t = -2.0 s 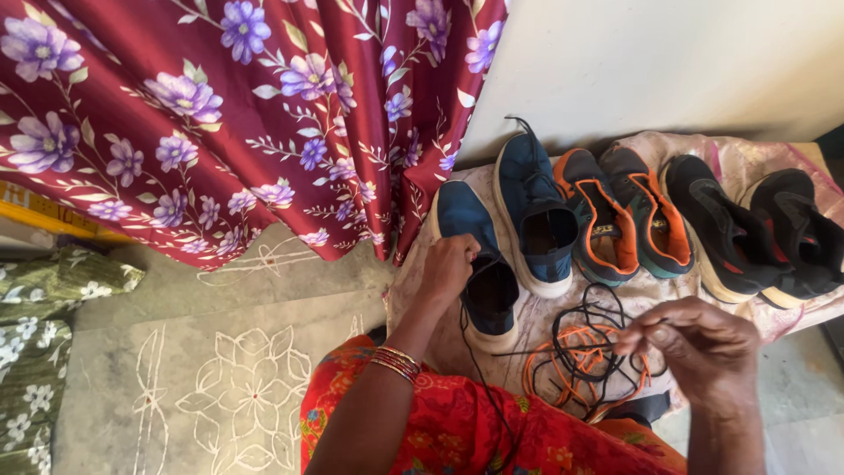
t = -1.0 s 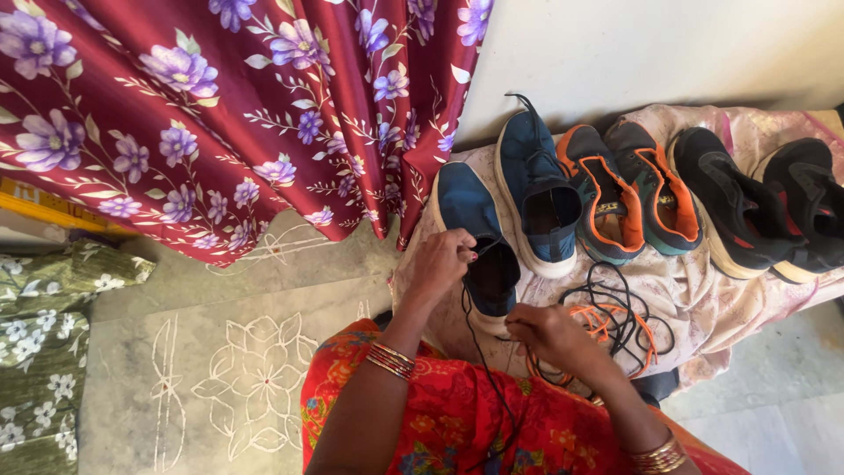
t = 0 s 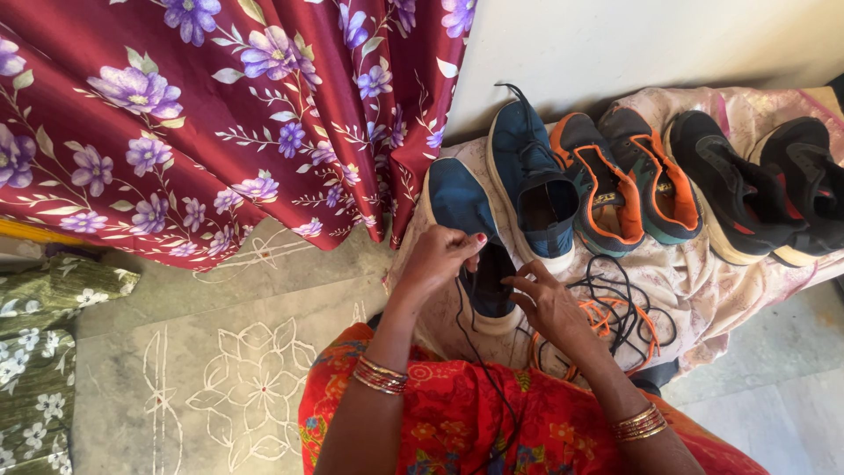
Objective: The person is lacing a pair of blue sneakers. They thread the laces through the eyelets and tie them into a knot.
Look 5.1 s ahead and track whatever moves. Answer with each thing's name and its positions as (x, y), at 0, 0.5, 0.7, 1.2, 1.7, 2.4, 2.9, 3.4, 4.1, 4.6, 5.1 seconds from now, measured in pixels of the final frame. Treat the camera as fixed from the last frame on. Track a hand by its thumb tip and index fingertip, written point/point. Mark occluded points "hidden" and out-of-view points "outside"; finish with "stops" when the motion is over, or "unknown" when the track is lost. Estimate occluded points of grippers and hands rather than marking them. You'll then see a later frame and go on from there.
black shoelace: (472, 303) (473, 340) (492, 320) (514, 280) (579, 248) (576, 272) (534, 293) (527, 285) (509, 306) (520, 295) (527, 284)
left hand: (486, 236)/(476, 261) (503, 304)/(474, 299) (503, 306)/(490, 301) (497, 221)/(506, 227) (467, 207)/(474, 218) (489, 258)/(473, 258) (474, 251)/(469, 257) (450, 245)/(452, 236) (471, 276)/(502, 255) (525, 279)/(533, 279) (484, 229)/(490, 216)
right hand: (510, 296)/(506, 281) (516, 297)/(509, 279) (516, 297)/(511, 278) (527, 295)/(511, 298) (819, 316)/(808, 308) (839, 316)/(832, 310) (771, 291)/(767, 287) (555, 283)/(556, 276) (508, 329)/(504, 324) (517, 312)/(516, 328) (557, 281)/(555, 274)

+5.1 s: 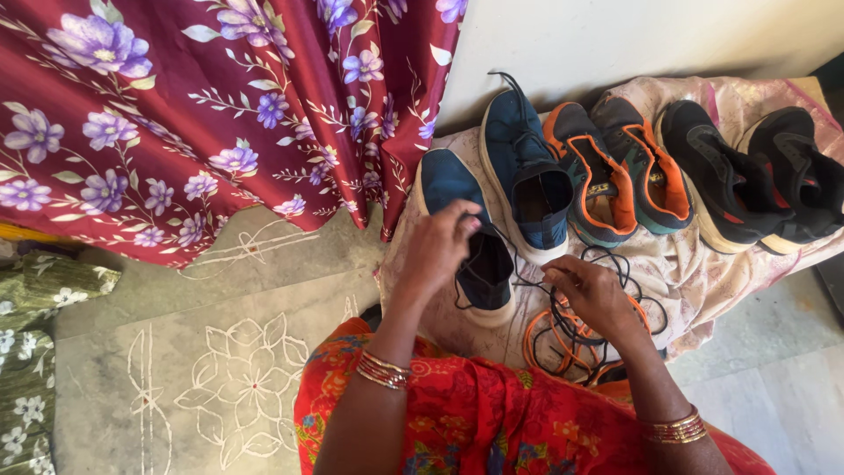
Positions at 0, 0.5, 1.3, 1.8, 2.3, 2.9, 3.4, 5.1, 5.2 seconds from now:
black shoelace: (522, 280) (499, 268) (488, 257) (475, 270) (456, 266) (500, 251) (550, 235) (567, 271) (580, 280)
left hand: (478, 225)/(484, 212) (485, 255)/(474, 253) (470, 261)/(461, 256) (480, 282)/(475, 282) (445, 283)/(434, 292) (469, 243)/(458, 256) (466, 241)/(455, 254) (469, 228)/(473, 194) (459, 225)/(462, 195)
right hand: (551, 276)/(549, 269) (496, 295)/(498, 268) (490, 263)/(500, 245) (504, 239)/(506, 233) (508, 243)/(512, 234) (535, 276)/(531, 269) (782, 261)/(782, 268) (722, 245)/(708, 253) (720, 254)/(706, 259)

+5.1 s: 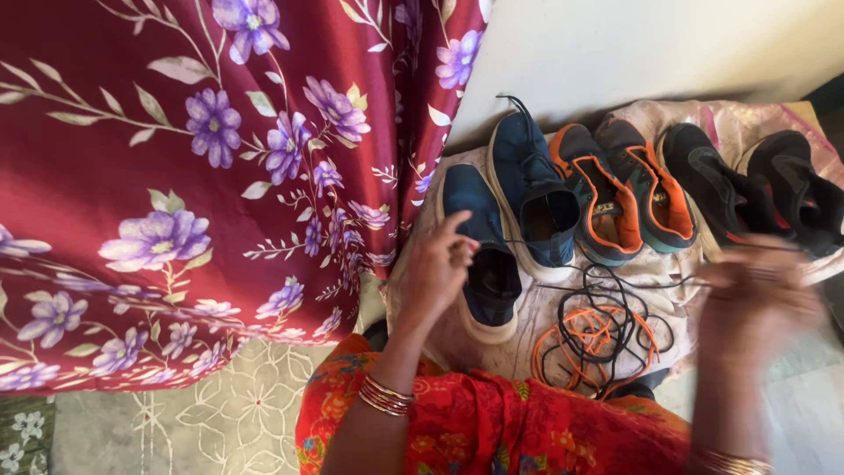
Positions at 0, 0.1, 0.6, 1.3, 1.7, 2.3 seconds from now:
black shoelace: (567, 285) (581, 293) (575, 290) (522, 273) stops
left hand: (469, 244)/(472, 209) (458, 240)/(462, 211) (468, 255)/(460, 232) (467, 255)/(464, 248) (469, 258)/(465, 239) (455, 253)/(471, 227)
right hand: (722, 260)/(707, 268) (719, 268)/(705, 273) (701, 289)/(690, 274) (482, 262)/(481, 260) (475, 259)/(472, 260) (471, 258)/(468, 260)

